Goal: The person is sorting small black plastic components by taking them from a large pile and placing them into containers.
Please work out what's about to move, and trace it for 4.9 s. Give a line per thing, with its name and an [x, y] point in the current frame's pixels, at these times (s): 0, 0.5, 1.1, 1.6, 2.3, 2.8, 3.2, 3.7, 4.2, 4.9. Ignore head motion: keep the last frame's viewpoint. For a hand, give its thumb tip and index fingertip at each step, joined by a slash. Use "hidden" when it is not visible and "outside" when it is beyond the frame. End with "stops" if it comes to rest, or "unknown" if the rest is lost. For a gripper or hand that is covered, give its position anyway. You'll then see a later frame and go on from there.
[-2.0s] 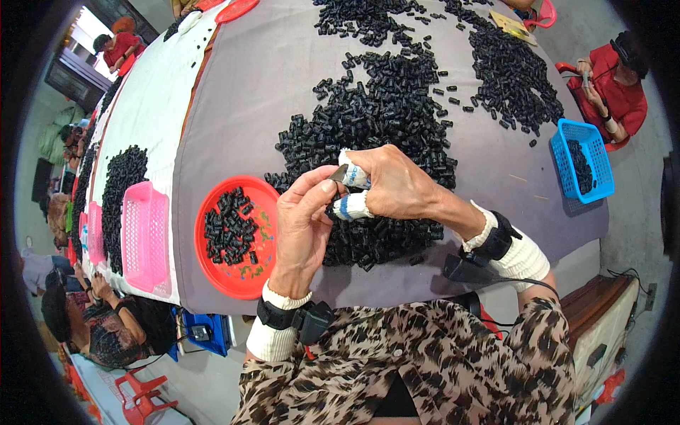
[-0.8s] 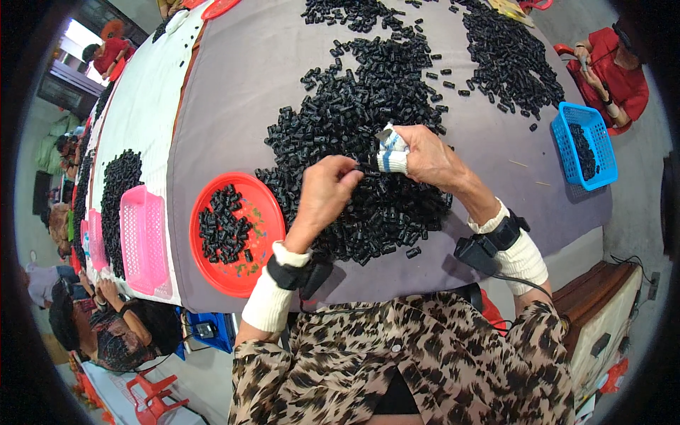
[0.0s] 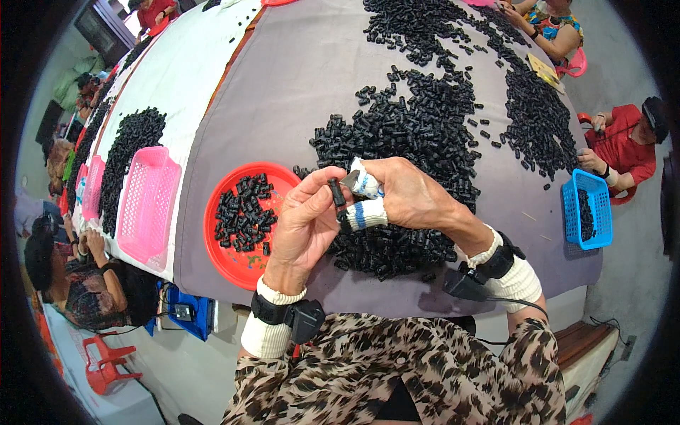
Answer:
small metal trimming blade: [351, 180] [353, 175] [379, 172] [388, 175] [378, 181] [378, 185] [378, 190] [382, 198] [384, 186] [379, 193]
small black plastic cylinder: [337, 193] [342, 190] [360, 188] [367, 188] [373, 197] [376, 201] [376, 204] stops
left hand: [318, 189]/[337, 168] [324, 185]/[338, 169] [341, 175]/[349, 163] [350, 177]/[361, 165] [360, 179]/[370, 172] [364, 182]/[374, 175] [366, 187]/[374, 180] [370, 185]/[378, 178] [364, 185]/[376, 177] [369, 187]/[377, 181]
right hand: [346, 217]/[359, 197] [347, 214]/[361, 197] [365, 198]/[375, 181] [372, 202]/[376, 188] [375, 215]/[390, 197] [376, 218]/[387, 203] [375, 220]/[384, 201] [382, 221]/[389, 204] stops

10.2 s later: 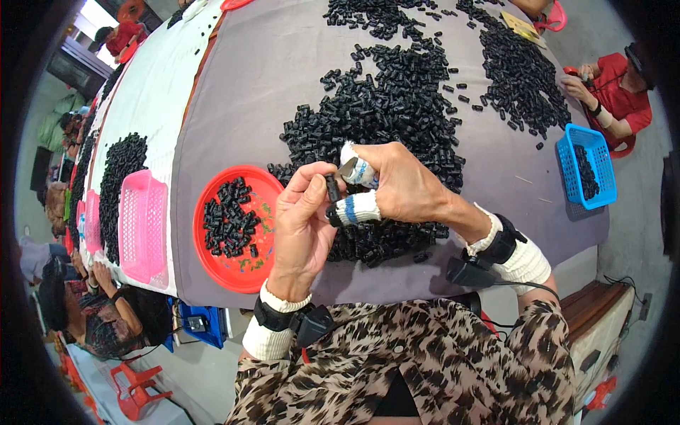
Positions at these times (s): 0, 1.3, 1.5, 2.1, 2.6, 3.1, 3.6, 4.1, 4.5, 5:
small metal trimming blade: [347, 168] [335, 173] [336, 173] [340, 170] [340, 177] [340, 185] [334, 172] [379, 124] [395, 138] [382, 140]
left hand: [315, 178]/[327, 168] [315, 177]/[328, 159] [317, 175]/[330, 159] [318, 173]/[331, 160] [327, 173]/[333, 163] [319, 179]/[330, 167] [324, 189]/[323, 165] [286, 194]/[282, 181] [365, 194]/[367, 184] [331, 155]/[337, 146]
right hand: [336, 209]/[350, 185] [334, 208]/[347, 185] [333, 206]/[348, 183] [336, 207]/[353, 181] [338, 211]/[353, 187] [343, 211]/[352, 192] [332, 207]/[340, 183] [383, 145]/[391, 146] [395, 157]/[403, 158] [381, 161]/[388, 157]

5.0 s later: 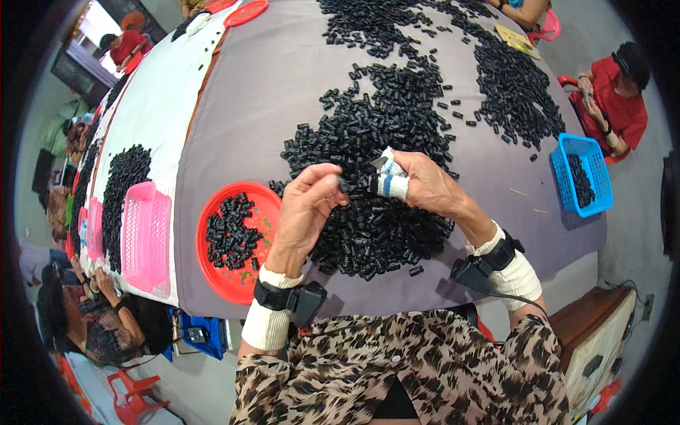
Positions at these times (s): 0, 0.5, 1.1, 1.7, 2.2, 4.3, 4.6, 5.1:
small metal trimming blade: [378, 163] [300, 166] [301, 149] [302, 164] [306, 172] [333, 184] stops
small black plastic cylinder: [342, 185] [283, 190] [286, 175] [297, 182] [304, 188] [329, 199] stops
left hand: [331, 177]/[336, 168] [264, 190]/[276, 168] [275, 179]/[281, 151] [280, 183]/[288, 158] [288, 182]/[298, 160] [314, 192]/[323, 175] stops
right hand: [378, 183]/[385, 179] [296, 209]/[304, 189] [295, 189]/[314, 165] [306, 204]/[321, 180] [310, 207]/[323, 185] [330, 215]/[347, 195] [329, 216]/[348, 196] [327, 218]/[341, 194]

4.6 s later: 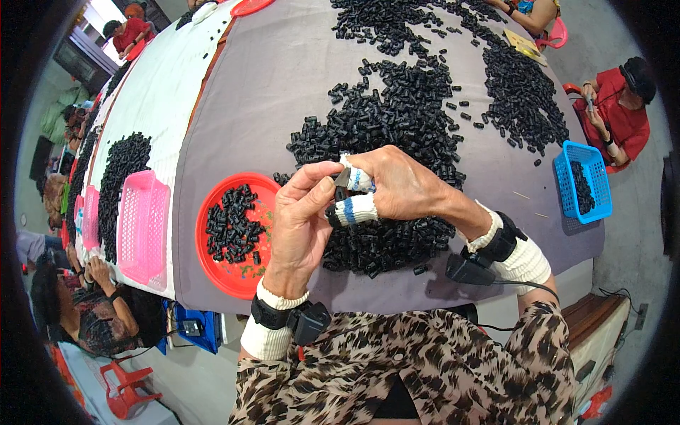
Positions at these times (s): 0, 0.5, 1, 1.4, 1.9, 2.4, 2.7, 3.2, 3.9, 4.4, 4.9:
small metal trimming blade: [342, 177] [345, 174] [344, 181] [341, 192] [342, 179] [341, 187] [346, 174] [350, 171] [340, 189] [376, 139] [409, 151]
left hand: [326, 180]/[336, 165] [324, 182]/[333, 167] [329, 182]/[336, 170] [328, 185]/[336, 172] [321, 186]/[331, 171] [325, 184]/[334, 171] [320, 185]/[329, 169] [327, 187]/[335, 167] [325, 187]/[332, 169] [275, 206]/[275, 195] [387, 199]/[386, 187]
right hand: [340, 210]/[359, 190] [338, 212]/[352, 188] [345, 213]/[361, 193] [343, 215]/[358, 197] [341, 221]/[355, 195] [340, 215]/[357, 195] [340, 212]/[355, 189] [344, 209]/[356, 187] [343, 218]/[353, 201] [374, 160]/[386, 158] [410, 169]/[418, 169]

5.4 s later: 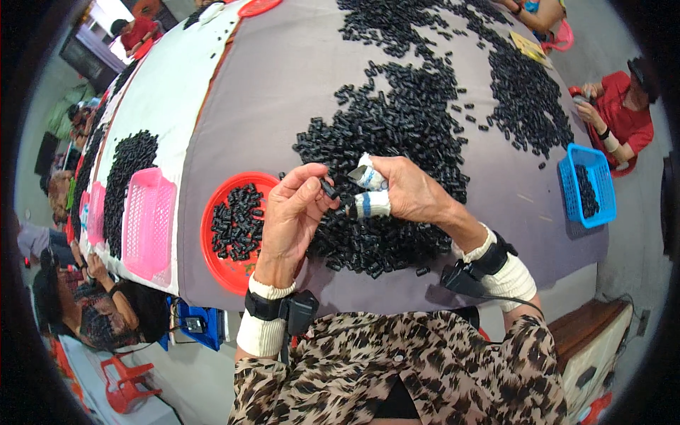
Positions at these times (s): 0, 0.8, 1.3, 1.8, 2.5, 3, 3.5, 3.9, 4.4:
small metal trimming blade: [357, 173] [331, 170] [337, 169] [332, 177] [337, 181] [343, 180] [341, 185] stops
small black plastic cylinder: [328, 189] [318, 183] [321, 189] [330, 192] [335, 196] [337, 195] [338, 197] stops
left hand: [310, 177]/[322, 166] [308, 187]/[308, 168] [305, 184]/[316, 164] [315, 186]/[325, 167] [319, 184]/[330, 169] [323, 186]/[334, 171] unknown
right hand: [352, 206]/[361, 189] [322, 207]/[332, 188] [327, 205]/[337, 188] [333, 212]/[349, 191] [337, 212]/[351, 193] [340, 214]/[358, 193] stops

